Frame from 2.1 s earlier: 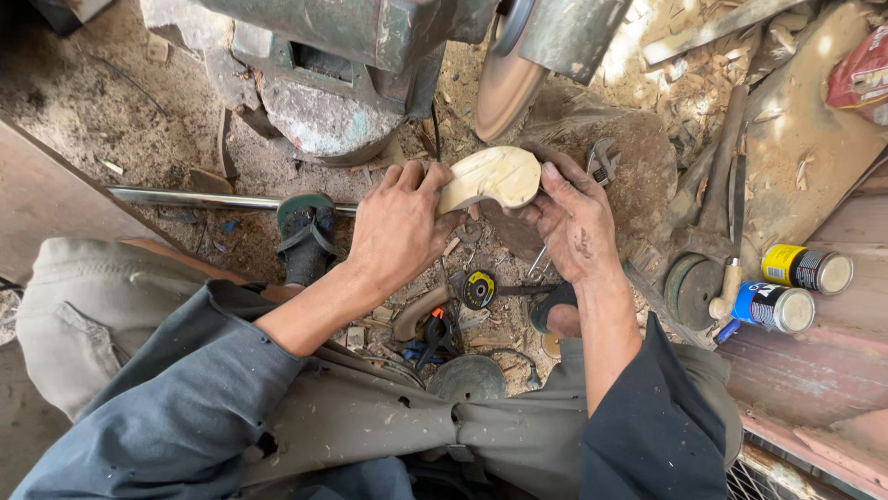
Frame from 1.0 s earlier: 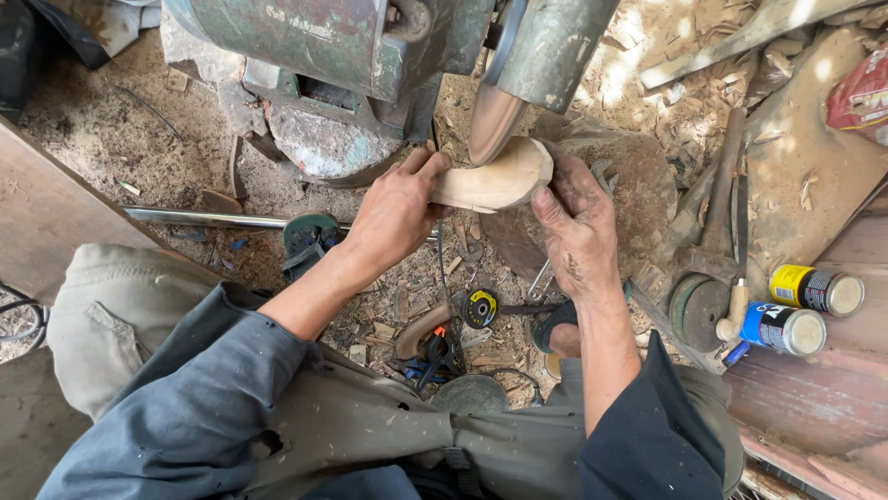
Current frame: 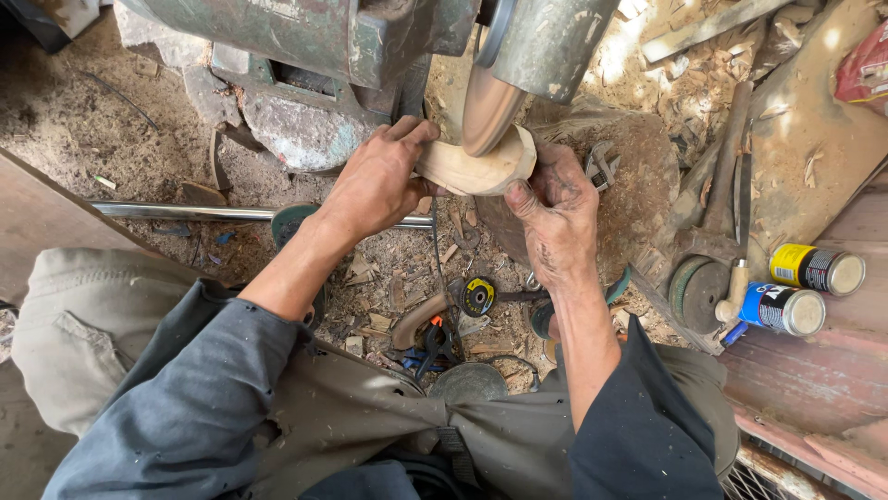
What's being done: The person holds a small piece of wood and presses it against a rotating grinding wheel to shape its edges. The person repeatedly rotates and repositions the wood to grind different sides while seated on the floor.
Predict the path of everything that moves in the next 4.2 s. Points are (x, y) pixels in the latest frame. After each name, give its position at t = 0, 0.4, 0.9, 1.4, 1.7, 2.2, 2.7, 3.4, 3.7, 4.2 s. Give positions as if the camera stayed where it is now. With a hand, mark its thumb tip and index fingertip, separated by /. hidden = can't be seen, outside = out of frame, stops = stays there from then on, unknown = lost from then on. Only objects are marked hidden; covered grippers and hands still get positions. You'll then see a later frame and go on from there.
curved pale wooden handle piece: (477, 169) (476, 169) (476, 172) (475, 172) (479, 171) (488, 173) (499, 179) (505, 194) (505, 203) (497, 185)
left hand: (426, 190)/(433, 132) (416, 187)/(435, 132) (414, 186)/(433, 136) (427, 191)/(443, 144) (436, 195)/(452, 152) (493, 215)/(482, 168) (515, 233)/(509, 193) (532, 237)/(529, 229) (526, 234)/(527, 230) (511, 242)/(500, 196)
right hand: (509, 192)/(520, 146) (505, 194)/(519, 146) (502, 196)/(517, 145) (505, 191)/(516, 138) (506, 191)/(512, 139) (519, 172)/(512, 129) (523, 159)/(512, 125) (520, 141)/(516, 116) (520, 130)/(517, 112) (525, 189)/(517, 144)

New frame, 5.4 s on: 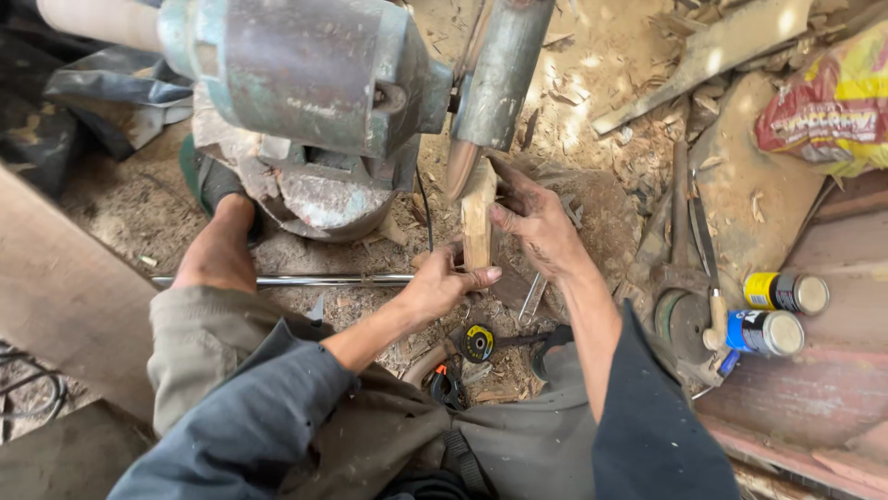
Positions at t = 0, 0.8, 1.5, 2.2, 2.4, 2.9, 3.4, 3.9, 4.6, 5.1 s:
curved pale wooden handle piece: (477, 215) (476, 211) (476, 209) (475, 198) (477, 199) (475, 207) (471, 212) (477, 205) (484, 185) (482, 184)
left hand: (501, 276)/(486, 242) (494, 249)/(485, 232) (497, 251)/(488, 230) (492, 222)/(485, 208) (491, 220)/(486, 209) (489, 251)/(466, 231) (489, 254)/(472, 228) (485, 236)/(493, 230) (491, 197)/(497, 202) (492, 190)/(497, 187)
right hand: (490, 214)/(491, 159) (492, 179)/(495, 145) (490, 174)/(495, 136) (500, 157)/(503, 135) (501, 155)/(504, 135) (496, 182)/(497, 154) (482, 188)/(493, 145) (500, 160)/(498, 140) (513, 136)/(500, 131) (516, 130)/(501, 129)

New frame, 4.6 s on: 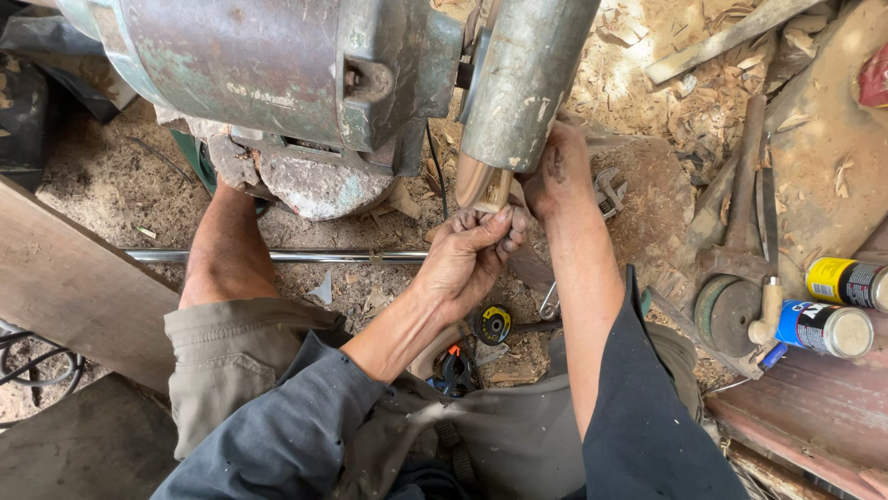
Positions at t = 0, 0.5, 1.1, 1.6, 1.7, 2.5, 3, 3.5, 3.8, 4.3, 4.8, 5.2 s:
curved pale wooden handle piece: (494, 189) (492, 189) (492, 192) (484, 204) (483, 213) (487, 217) (499, 197) (501, 194) (501, 194) (494, 203) (486, 229) (502, 233)
left hand: (503, 211)/(510, 216) (503, 203)/(511, 197) (501, 219)/(507, 225) (494, 248)/(502, 258) (493, 255)/(503, 265) (505, 264)/(516, 268) (512, 228)/(518, 227) (513, 214)/(519, 211) (512, 214)/(518, 212) (506, 245)/(514, 243) (502, 276)/(513, 271) (498, 311)/(472, 268)
right hand: (532, 121)/(515, 115) (535, 113)/(516, 112) (537, 131)/(528, 104) (506, 156)/(516, 119) (500, 162)/(513, 122) (504, 166)/(515, 121) (534, 136)/(518, 137) (547, 124)/(522, 129) (545, 126)/(524, 128) (520, 140)/(521, 112) (500, 177)/(511, 133) (538, 237)/(537, 168)

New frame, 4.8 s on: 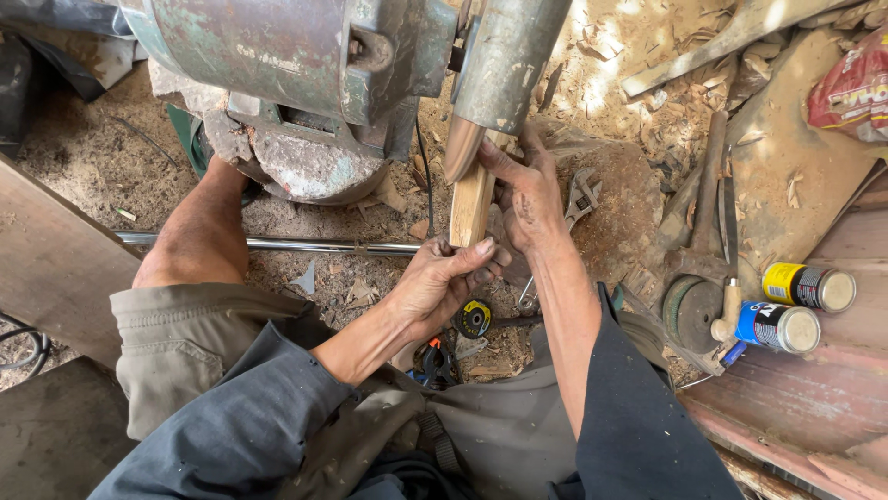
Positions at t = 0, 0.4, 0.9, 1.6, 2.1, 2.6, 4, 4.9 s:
curved pale wooden handle piece: (472, 201) (486, 206) (480, 253) (472, 224) (469, 209) (472, 201) (483, 230) (474, 208)
left hand: (486, 243)/(496, 242) (481, 279)/(457, 243) (491, 288)/(468, 241) (483, 268)/(468, 230) (488, 270)/(472, 222) (490, 236)/(475, 204) (496, 278)/(498, 272) (496, 240)/(500, 233)
right hand: (486, 150)/(497, 115) (519, 205)/(521, 148) (496, 291)/(489, 232) (484, 204)/(479, 161) (487, 180)/(487, 144) (502, 149)/(503, 129) (495, 210)/(496, 176) (494, 162)/(489, 134)

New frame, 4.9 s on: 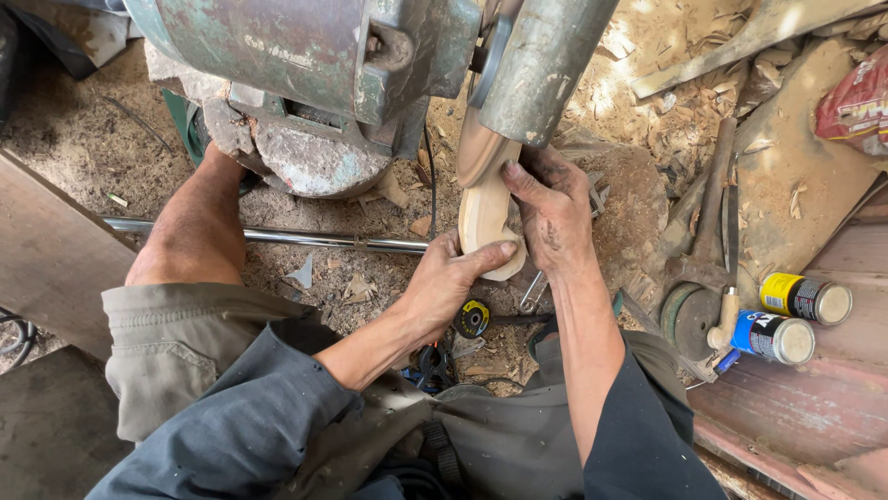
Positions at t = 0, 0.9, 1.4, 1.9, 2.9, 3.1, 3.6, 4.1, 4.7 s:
curved pale wooden handle piece: (487, 211) (483, 219) (496, 197) (501, 192) (496, 197) (487, 208) (507, 217) (496, 205) (501, 189)
left hand: (508, 246)/(511, 237) (507, 269)/(512, 256) (516, 229)/(522, 227) (523, 214)/(524, 214) (519, 223)/(522, 228) (512, 241)/(516, 241) (508, 292)/(487, 254) (516, 237)/(520, 244) (517, 213)/(524, 216)
right hand: (511, 166)/(506, 136) (507, 180)/(503, 150) (524, 147)/(525, 119) (537, 132)/(536, 116) (524, 142)/(525, 114) (511, 152)/(510, 123) (539, 204)/(516, 180) (516, 157)/(519, 127) (530, 139)/(536, 110)

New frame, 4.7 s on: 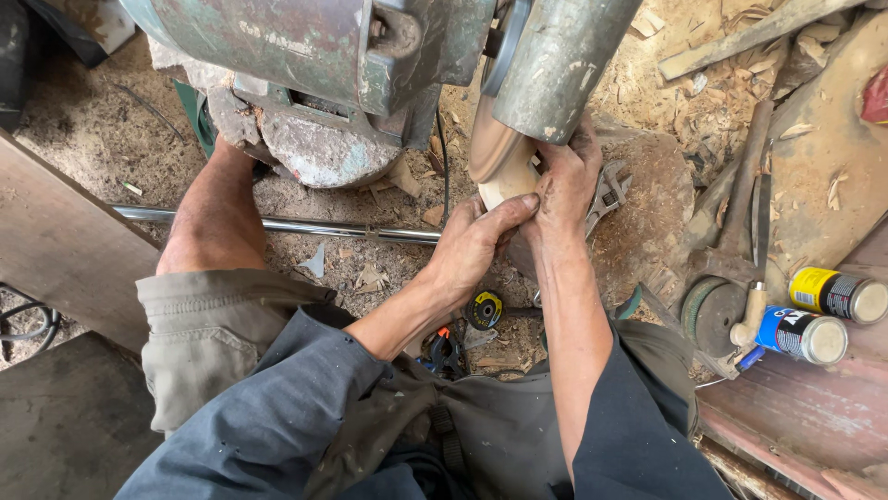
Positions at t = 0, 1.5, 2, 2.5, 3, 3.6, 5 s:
curved pale wooden handle piece: (511, 178) (526, 219) (487, 211) (494, 203) (497, 194) (498, 190) (504, 183)
left hand: (527, 203)/(535, 207) (526, 297)/(501, 244) (501, 275)/(488, 240) (511, 244)/(497, 215) (517, 223)/(495, 197) (518, 212)/(499, 198) (524, 220)/(518, 192)
right hand: (542, 125)/(549, 95) (539, 222)/(583, 149) (500, 206)/(527, 123) (515, 168)/(542, 98) (526, 141)/(537, 100) (529, 139)/(546, 92) (545, 115)/(532, 107)

